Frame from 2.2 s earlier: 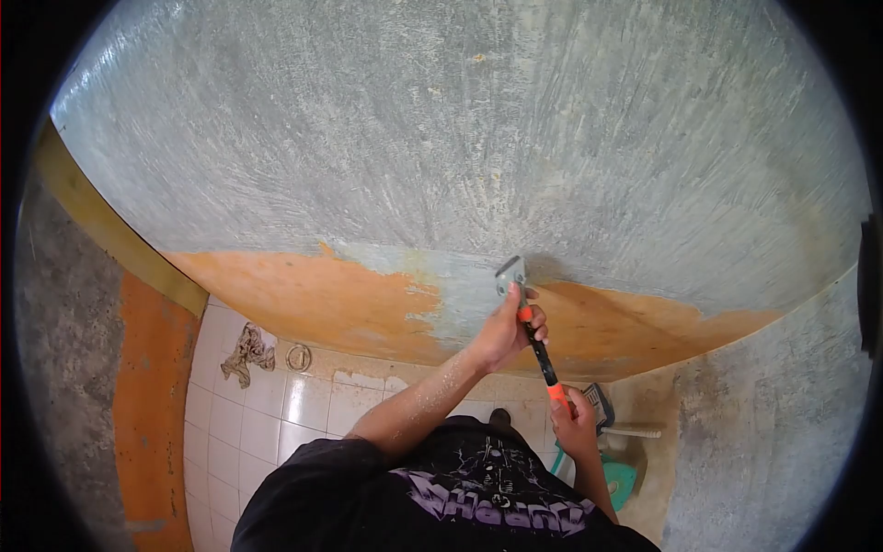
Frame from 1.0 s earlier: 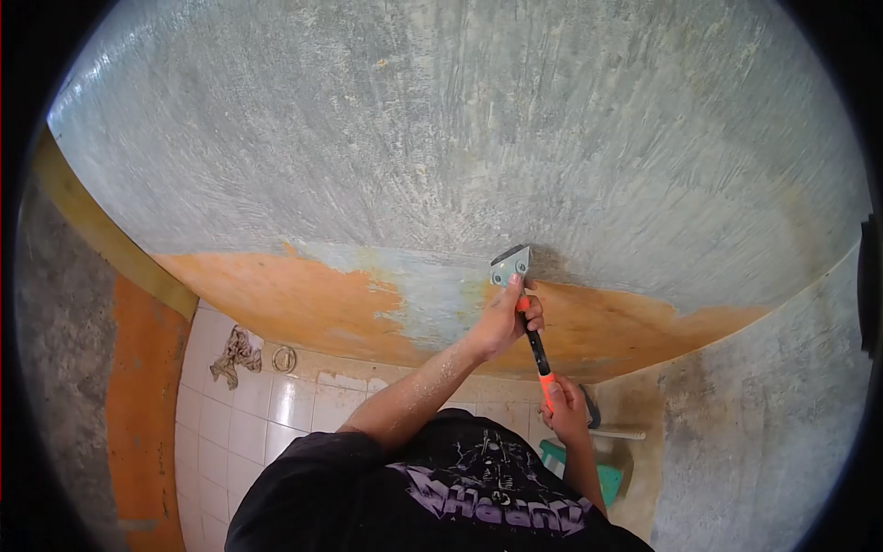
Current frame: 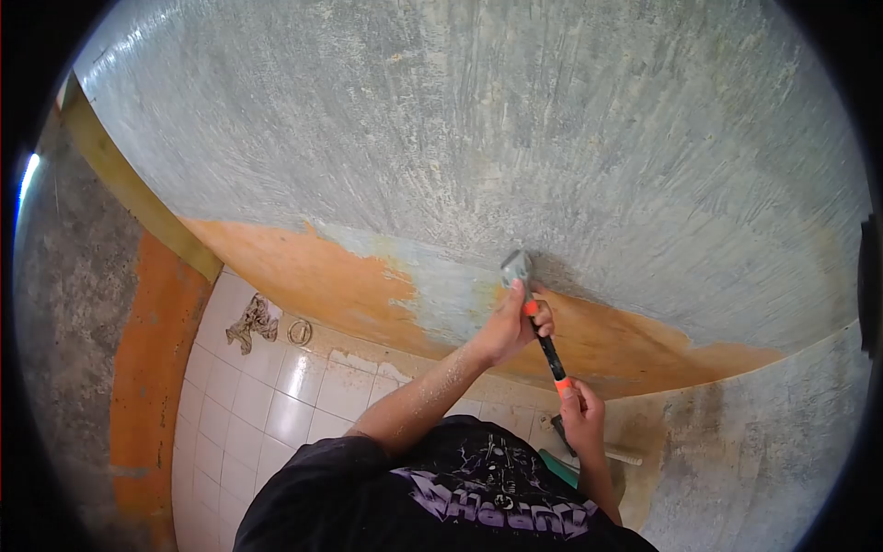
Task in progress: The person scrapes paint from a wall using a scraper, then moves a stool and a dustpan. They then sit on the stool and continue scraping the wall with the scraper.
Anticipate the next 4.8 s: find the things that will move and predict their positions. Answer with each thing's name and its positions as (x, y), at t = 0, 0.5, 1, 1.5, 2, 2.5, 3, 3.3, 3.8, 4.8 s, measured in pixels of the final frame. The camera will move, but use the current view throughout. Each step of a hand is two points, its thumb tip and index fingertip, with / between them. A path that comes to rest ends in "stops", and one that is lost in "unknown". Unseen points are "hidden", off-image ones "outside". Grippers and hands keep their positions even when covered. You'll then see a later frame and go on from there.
orange and black paint scraper: (545, 338) (527, 336) (511, 332) (530, 339) (527, 334) (514, 330) (522, 334) (501, 330) (524, 339) (513, 334)
left hand: (507, 274)/(540, 288) (495, 273)/(528, 289) (479, 269)/(512, 286) (502, 274)/(533, 293) (495, 270)/(529, 287) (480, 267)/(517, 285) (489, 269)/(525, 289) (468, 262)/(505, 280) (503, 273)/(527, 296) (484, 267)/(517, 286)
right hand: (562, 388)/(560, 379) (548, 389)/(545, 383) (536, 387)/(536, 380) (549, 396)/(548, 390) (548, 391)/(548, 387) (534, 387)/(534, 384) (540, 388)/(540, 385) (523, 386)/(525, 384) (540, 393)/(538, 390) (531, 387)/(540, 379)

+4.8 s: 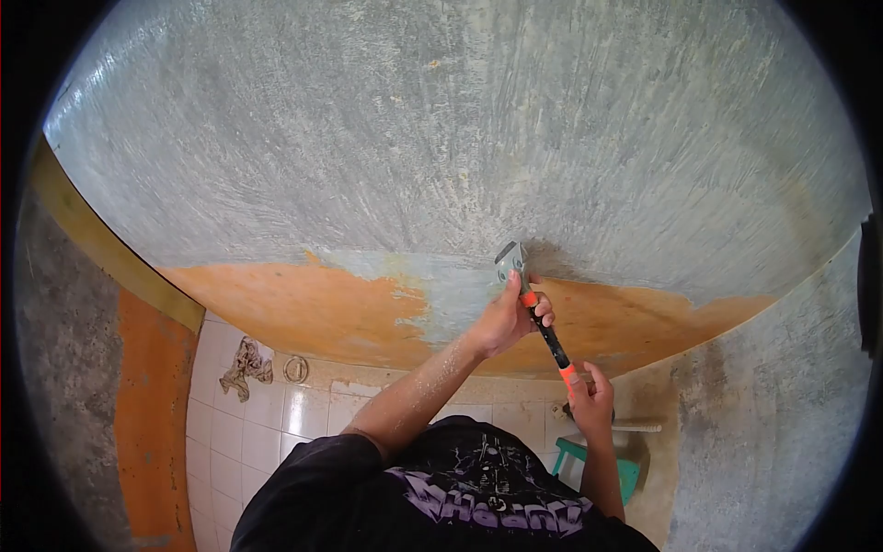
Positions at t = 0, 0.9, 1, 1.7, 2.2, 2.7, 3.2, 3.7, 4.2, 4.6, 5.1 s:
orange and black paint scraper: (545, 327) (526, 327) (535, 330) (512, 320) (536, 324) (516, 321) (533, 325) (506, 322) (520, 327) (520, 324) (496, 325)
left hand: (511, 268)/(543, 282) (490, 265)/(522, 280) (499, 270)/(529, 284) (464, 265)/(504, 273) (491, 268)/(528, 281) (467, 266)/(506, 277) (487, 267)/(525, 283) (456, 263)/(494, 277) (474, 266)/(512, 279) (475, 264)/(513, 279) (449, 263)/(488, 276)
right hand: (569, 374)/(572, 366) (553, 374)/(559, 365) (561, 377)/(567, 368) (547, 366)/(557, 356) (569, 368)/(580, 358) (554, 365)/(566, 353) (568, 371)/(579, 358) (543, 367)/(557, 353) (554, 372)/(566, 362) (550, 370)/(563, 360) (534, 374)/(550, 362)

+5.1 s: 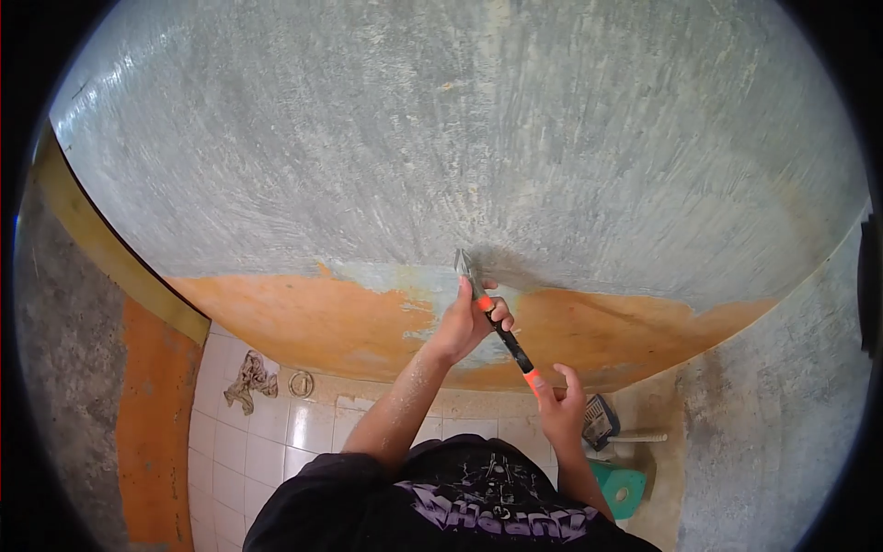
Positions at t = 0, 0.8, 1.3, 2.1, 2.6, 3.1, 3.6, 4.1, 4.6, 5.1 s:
orange and black paint scraper: (504, 333) (526, 338) (523, 335) (515, 338) (525, 337) (522, 335) (514, 334) (525, 335) (514, 333) (512, 336)
left hand: (458, 274)/(496, 286) (484, 290)/(509, 294) (479, 288)/(509, 288) (472, 288)/(504, 288) (480, 287)/(514, 289) (477, 285)/(512, 286) (472, 282)/(506, 283) (477, 283)/(514, 282) (468, 283)/(505, 281) (468, 284)/(504, 285)
right hand: (540, 380)/(556, 369) (562, 383)/(550, 372) (557, 381)/(548, 367) (546, 383)/(538, 372) (557, 380)/(548, 373) (554, 378)/(546, 372) (547, 379)/(538, 375) (560, 377)/(552, 372) (547, 374)/(539, 371) (547, 378)/(540, 375)

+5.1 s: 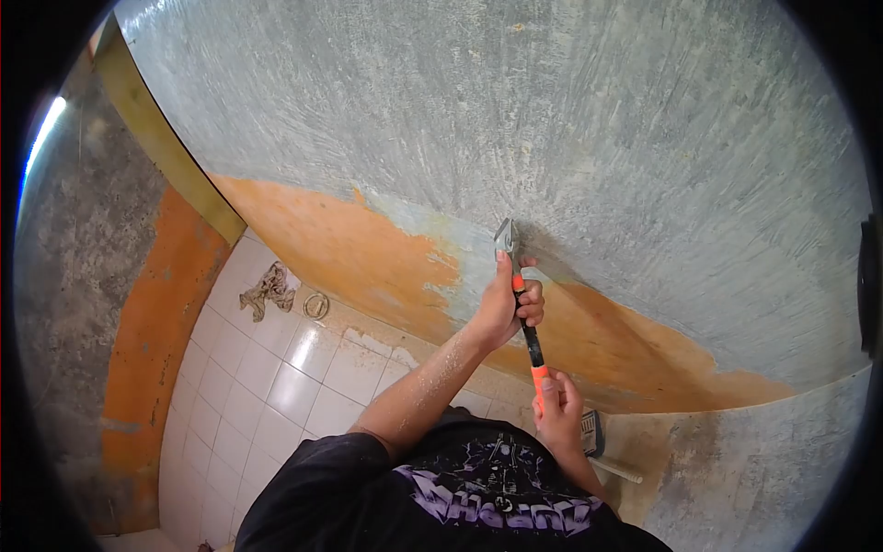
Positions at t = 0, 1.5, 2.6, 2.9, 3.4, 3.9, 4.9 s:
orange and black paint scraper: (527, 322) (531, 320) (524, 324) (513, 308) (543, 326) (552, 332) (526, 316)
left hand: (498, 251)/(535, 265) (502, 250)/(536, 269) (501, 252)/(533, 273) (479, 237)/(516, 255) (518, 252)/(545, 274) (526, 261)/(552, 285) (489, 246)/(522, 264)
right hand: (547, 378)/(541, 373) (551, 375)/(548, 369) (534, 382)/(532, 373) (539, 371)/(539, 360) (557, 388)/(555, 381) (568, 392)/(566, 385) (543, 375)/(542, 368)

